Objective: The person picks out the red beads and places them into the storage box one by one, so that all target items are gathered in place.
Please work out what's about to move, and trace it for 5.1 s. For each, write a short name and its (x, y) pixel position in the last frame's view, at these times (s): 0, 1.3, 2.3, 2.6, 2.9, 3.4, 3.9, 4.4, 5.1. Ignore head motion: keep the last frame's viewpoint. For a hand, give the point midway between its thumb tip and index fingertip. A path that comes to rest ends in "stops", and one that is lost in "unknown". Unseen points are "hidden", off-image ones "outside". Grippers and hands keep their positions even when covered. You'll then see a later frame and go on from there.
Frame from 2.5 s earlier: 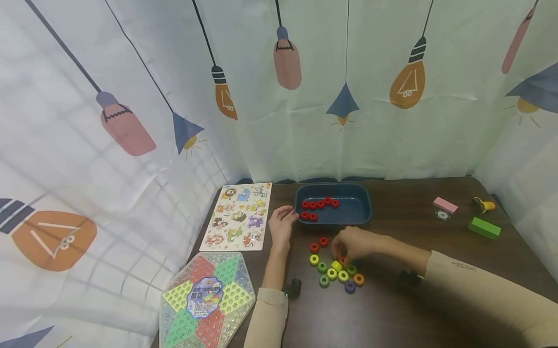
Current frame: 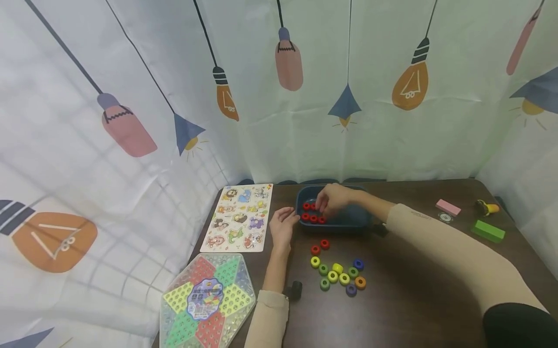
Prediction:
red bead: (324, 244) (324, 244) (333, 215) (332, 212) (329, 213) stops
right hand: (314, 214) (315, 252) (323, 211) (323, 207) (321, 210) (314, 217) (306, 247) (306, 257) (308, 253)

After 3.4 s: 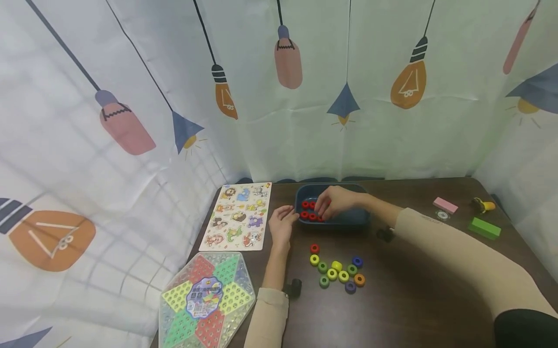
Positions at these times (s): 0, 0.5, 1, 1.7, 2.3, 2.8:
red bead: (315, 248) (315, 248) (313, 249) (315, 248) (334, 213) (339, 214)
right hand: (313, 215) (306, 245) (305, 255) (307, 251) (320, 211) (330, 215)

